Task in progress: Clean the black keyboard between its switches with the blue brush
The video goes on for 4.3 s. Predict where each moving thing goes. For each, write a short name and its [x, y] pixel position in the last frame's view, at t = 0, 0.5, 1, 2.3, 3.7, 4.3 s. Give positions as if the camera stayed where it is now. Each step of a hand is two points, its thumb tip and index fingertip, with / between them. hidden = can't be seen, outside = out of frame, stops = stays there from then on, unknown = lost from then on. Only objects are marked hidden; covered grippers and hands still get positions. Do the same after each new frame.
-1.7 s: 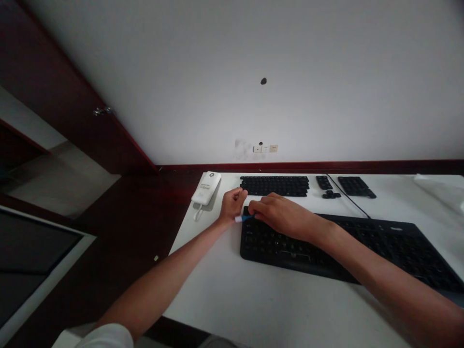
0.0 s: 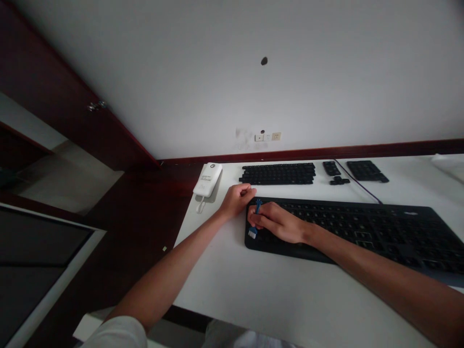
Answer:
small blue brush with white bristles: [256, 218] [257, 219] [255, 220] [259, 228] [262, 229] [260, 224]
right hand: [251, 218]/[255, 230] [250, 216]/[256, 228] [249, 219]/[254, 229] [252, 225]/[258, 238] [252, 208]/[257, 235] [254, 206]/[256, 229]

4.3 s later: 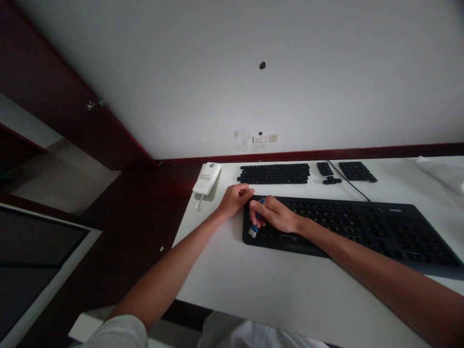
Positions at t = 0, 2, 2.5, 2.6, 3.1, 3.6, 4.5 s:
small blue brush with white bristles: [257, 219] hidden hidden hidden [265, 213] [253, 218] [253, 221]

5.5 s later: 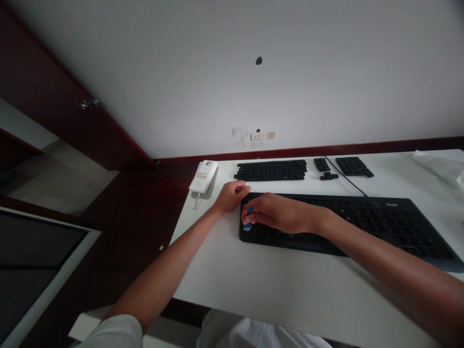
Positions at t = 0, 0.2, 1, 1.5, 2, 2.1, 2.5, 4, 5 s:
right hand: [246, 219]/[246, 227] [245, 220]/[246, 228] [247, 219]/[246, 229] [245, 217]/[246, 227] [247, 220]/[246, 229] [247, 221]/[246, 229] [245, 225]/[252, 229] [251, 217]/[254, 220] unknown

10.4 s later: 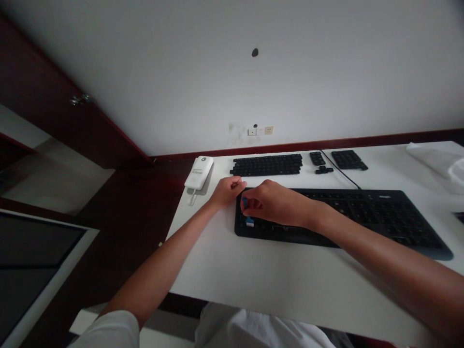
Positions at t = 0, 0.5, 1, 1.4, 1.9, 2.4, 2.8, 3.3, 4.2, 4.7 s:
right hand: [250, 210]/[245, 211] [250, 211]/[245, 211] [250, 210]/[246, 212] [248, 211]/[250, 214] [246, 219]/[249, 221] [245, 222]/[246, 224] [248, 217]/[248, 220] [247, 223]/[247, 224] [251, 212]/[248, 216] [250, 214]/[251, 220]

